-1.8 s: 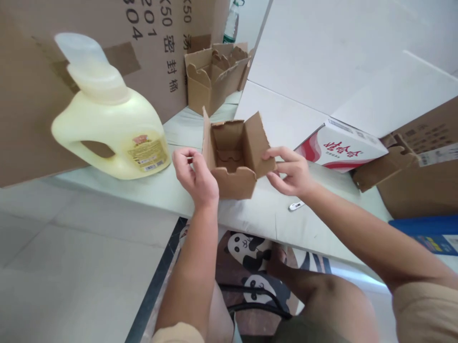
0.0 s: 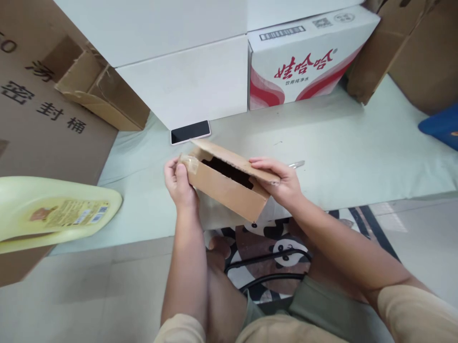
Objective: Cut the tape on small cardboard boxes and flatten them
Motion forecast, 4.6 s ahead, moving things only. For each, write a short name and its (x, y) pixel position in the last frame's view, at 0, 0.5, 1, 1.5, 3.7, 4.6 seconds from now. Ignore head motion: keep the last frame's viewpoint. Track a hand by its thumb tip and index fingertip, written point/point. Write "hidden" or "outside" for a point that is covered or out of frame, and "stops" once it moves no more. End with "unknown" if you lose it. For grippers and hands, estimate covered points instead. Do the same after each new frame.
small brown cardboard box: (229, 183) (226, 186) (225, 185) (224, 189) (223, 158) (224, 167)
left hand: (177, 163)/(180, 161) (194, 170)/(199, 162) (190, 173)/(190, 157) (184, 177)/(177, 162) (210, 169)/(218, 168) (209, 185)/(213, 162)
right hand: (253, 181)/(250, 171) (255, 190)/(242, 187) (259, 180)/(249, 169) (259, 206)/(248, 179) (257, 203)/(240, 185) (252, 204)/(238, 186)

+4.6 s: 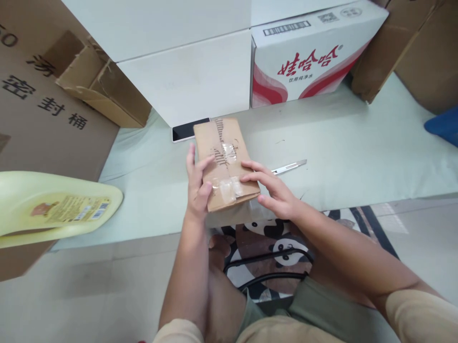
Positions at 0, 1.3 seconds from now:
white utility knife: (288, 168) (284, 147)
left hand: (209, 182)/(214, 159) (218, 179)/(224, 167)
right hand: (253, 202)/(239, 183) (278, 155)/(283, 153)

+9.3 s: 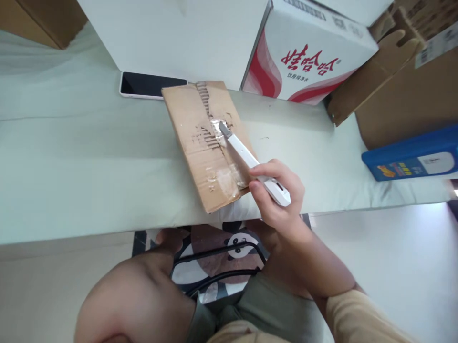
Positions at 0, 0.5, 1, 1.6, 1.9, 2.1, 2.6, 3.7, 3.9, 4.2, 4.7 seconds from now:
small brown cardboard box: (210, 144) (210, 144) (210, 144) (222, 152) (221, 151) (215, 148) (216, 151) (223, 148) stops
white utility knife: (254, 164) (252, 163) (262, 166) (277, 165) (271, 163) (264, 165) (266, 191) (326, 228) (313, 218) (307, 218) (292, 214)
right hand: (250, 182)/(247, 180) (248, 180)/(245, 179) (256, 178)/(265, 176) (288, 164)/(266, 166) (263, 166)/(262, 162) (256, 166)/(254, 165) (261, 187)/(260, 199) (312, 212)/(308, 227) (301, 203)/(298, 219) (292, 203)/(291, 220) (284, 196)/(287, 222)

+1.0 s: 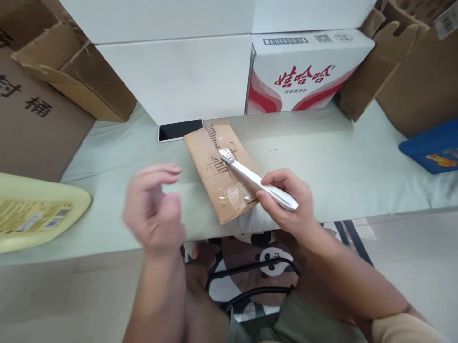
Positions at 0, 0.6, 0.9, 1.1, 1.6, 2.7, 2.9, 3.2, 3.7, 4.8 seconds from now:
white utility knife: (260, 182) (271, 180) (267, 179) (259, 182) (262, 203) (307, 230) (296, 223) (292, 224) (282, 221) (294, 224)
left hand: (183, 188)/(184, 175) (211, 194)/(219, 173) (210, 195)/(221, 174) (210, 196)/(220, 175) (210, 197)/(220, 174) (211, 194)/(221, 174) stops
right hand: (257, 192)/(263, 190) (278, 179)/(264, 181) (260, 182)/(259, 179) (253, 183)/(251, 183) (258, 200)/(258, 210) (297, 218)/(291, 231) (286, 211)/(284, 225) (280, 211)/(280, 226) (275, 206)/(279, 228) (280, 206)/(289, 232)

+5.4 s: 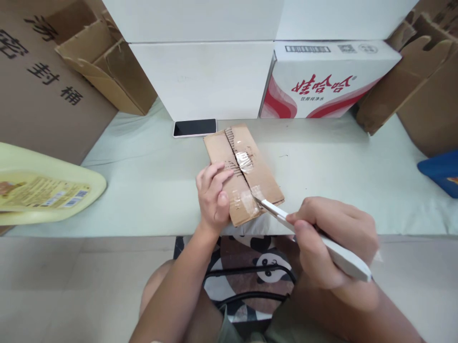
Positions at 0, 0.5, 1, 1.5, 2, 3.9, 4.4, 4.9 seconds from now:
right hand: (298, 218)/(306, 245) (295, 215)/(306, 243) (303, 216)/(314, 244) (305, 221)/(324, 251) (305, 221)/(322, 248) (317, 238)/(341, 267) unknown

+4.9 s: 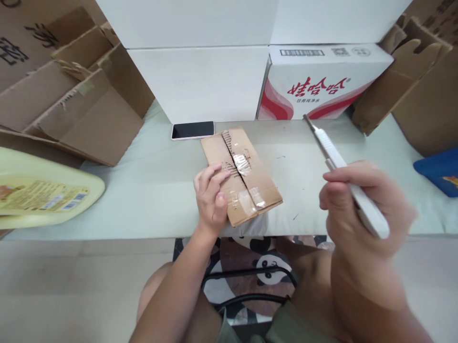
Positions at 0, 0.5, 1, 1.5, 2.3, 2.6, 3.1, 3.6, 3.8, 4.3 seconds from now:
small brown cardboard box: (240, 174) (240, 175) (240, 175) (235, 172) (225, 163) (226, 163) (234, 158) (232, 155) (235, 154) (243, 154)
white utility knife: hidden (322, 169) (286, 160) (272, 162) (272, 162) (272, 162) hidden hidden hidden hidden
left hand: (221, 193)/(230, 175) (221, 192)/(230, 176) (220, 191)/(230, 175) (211, 188)/(222, 172) (186, 171)/(192, 163) (189, 168)/(201, 170) (203, 175)/(210, 162) (197, 175)/(198, 163) (192, 175)/(191, 163) (210, 174)/(214, 172)
right hand: (316, 186)/(316, 185) (297, 178)/(307, 172) (271, 178)/(277, 165) (264, 188)/(263, 179) (256, 187)/(256, 161) (256, 188)/(253, 163) (272, 176)/(270, 166) (260, 183)/(254, 166) (256, 186)/(253, 167) (255, 187)/(253, 173)

